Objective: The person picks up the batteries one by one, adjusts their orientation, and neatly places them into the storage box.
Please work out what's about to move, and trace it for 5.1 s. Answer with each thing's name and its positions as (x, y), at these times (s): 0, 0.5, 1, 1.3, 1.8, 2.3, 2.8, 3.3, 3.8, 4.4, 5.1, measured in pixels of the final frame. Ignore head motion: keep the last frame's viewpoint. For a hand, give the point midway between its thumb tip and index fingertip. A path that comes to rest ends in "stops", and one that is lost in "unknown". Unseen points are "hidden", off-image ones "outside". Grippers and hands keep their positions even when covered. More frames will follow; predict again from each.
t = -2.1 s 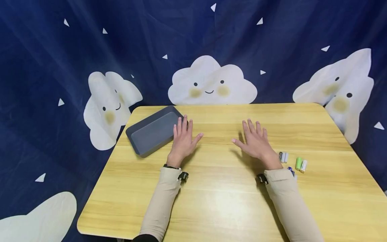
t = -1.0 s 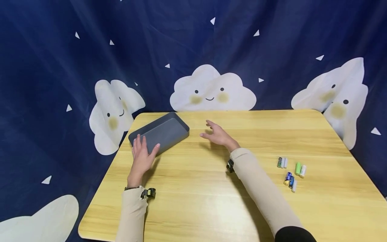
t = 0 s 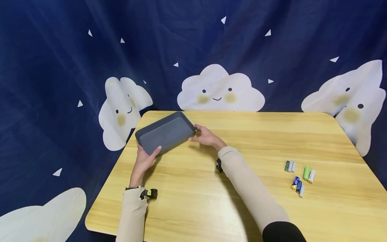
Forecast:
dark gray storage tray: (166, 133) (168, 134) (172, 134) (175, 134) (182, 134) (192, 133) (202, 133) (211, 133) (218, 134) (223, 135) (226, 135)
left hand: (146, 146) (149, 149) (153, 146) (156, 146) (163, 145) (172, 143) (181, 141) (191, 140) (197, 140) (202, 140) (205, 141)
right hand: (190, 132) (189, 137) (194, 135) (195, 135) (201, 135) (211, 137) (222, 138) (232, 139) (239, 141) (245, 143) (248, 144)

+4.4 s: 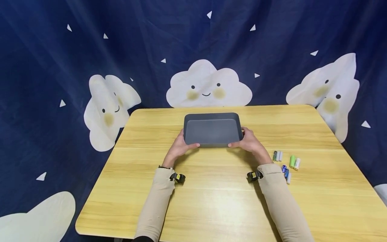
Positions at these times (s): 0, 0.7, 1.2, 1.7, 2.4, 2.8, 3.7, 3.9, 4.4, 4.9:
right hand: (234, 137) (237, 138) (238, 138) (237, 138) (238, 139) (239, 140) (246, 132) (253, 130) (266, 134) (271, 146)

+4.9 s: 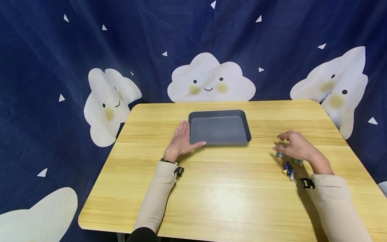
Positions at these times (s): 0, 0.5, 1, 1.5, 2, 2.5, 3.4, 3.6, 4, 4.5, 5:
pale blue-white battery: (284, 153) (284, 153) (285, 152) (285, 152) (285, 149) (277, 141) (254, 131) (250, 131) (247, 131) (245, 131) (243, 135)
right hand: (275, 142) (280, 152) (284, 154) (283, 156) (284, 151) (276, 142) (254, 132) (250, 132) (247, 132) (245, 133) (243, 136)

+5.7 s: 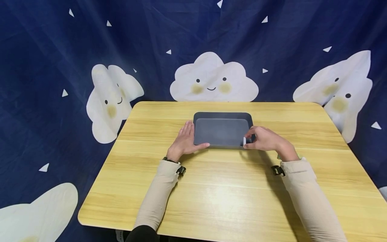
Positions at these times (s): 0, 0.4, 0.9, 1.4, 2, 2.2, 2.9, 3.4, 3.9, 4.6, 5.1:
pale blue-white battery: (244, 141) (240, 135) (225, 127) (215, 127) (207, 129) (205, 130) (201, 132) (198, 132) stops
right hand: (244, 144) (240, 138) (225, 128) (214, 128) (206, 130) (205, 131) (200, 131) (197, 131) (196, 130) (204, 126) (224, 123)

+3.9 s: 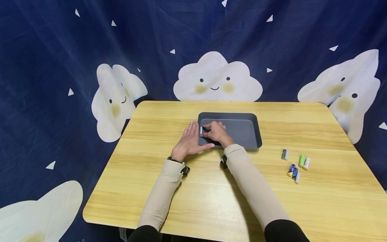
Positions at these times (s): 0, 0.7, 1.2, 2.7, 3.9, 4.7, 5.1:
right hand: (200, 130) (207, 126) (227, 123) (282, 141) (285, 157) (287, 157) (288, 149)

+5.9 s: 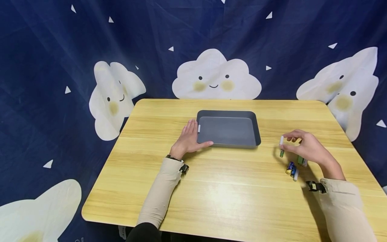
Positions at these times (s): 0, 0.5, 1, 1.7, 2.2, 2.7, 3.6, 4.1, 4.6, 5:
pale blue-white battery: (281, 141) (272, 135) (257, 130) (236, 125) (225, 124) (215, 125) (206, 128) (204, 128) stops
right hand: (282, 141) (272, 136) (256, 132) (237, 127) (224, 126) (214, 126) (205, 129) (202, 128) stops

